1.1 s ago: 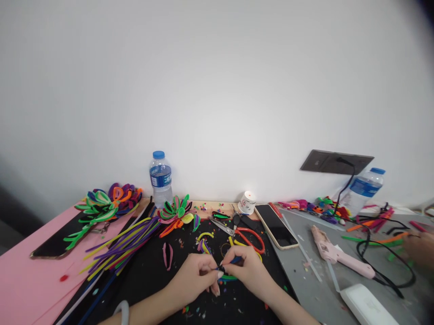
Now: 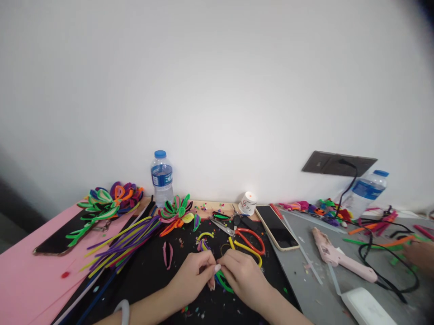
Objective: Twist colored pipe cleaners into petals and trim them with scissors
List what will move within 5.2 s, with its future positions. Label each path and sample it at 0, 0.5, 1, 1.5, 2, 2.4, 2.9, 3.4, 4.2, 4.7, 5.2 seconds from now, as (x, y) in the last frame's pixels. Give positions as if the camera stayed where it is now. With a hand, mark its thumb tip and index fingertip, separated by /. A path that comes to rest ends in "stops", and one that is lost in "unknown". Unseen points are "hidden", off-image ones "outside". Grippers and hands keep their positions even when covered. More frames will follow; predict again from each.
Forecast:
green and blue pipe cleaner petal: (222, 278) (223, 268) (219, 251) (219, 246) (215, 242) (219, 251) (213, 236) (223, 251) (223, 262) (228, 274) (224, 257)
left hand: (220, 265)/(214, 275) (218, 258)/(213, 272) (209, 244)/(206, 260) (213, 246)/(211, 256) (208, 241)/(205, 254) (215, 253)/(209, 266) (205, 238)/(200, 252) (219, 260)/(218, 271) (217, 260)/(216, 276) (220, 268)/(215, 286) (216, 255)/(211, 270)
right hand: (223, 264)/(222, 272) (232, 252)/(232, 260) (242, 239)/(243, 250) (230, 253)/(229, 258) (228, 254)/(220, 249) (221, 264)/(218, 270) (234, 246)/(234, 253) (227, 248)/(227, 257) (223, 270)/(225, 275) (228, 279)/(231, 284) (233, 256)/(242, 268)

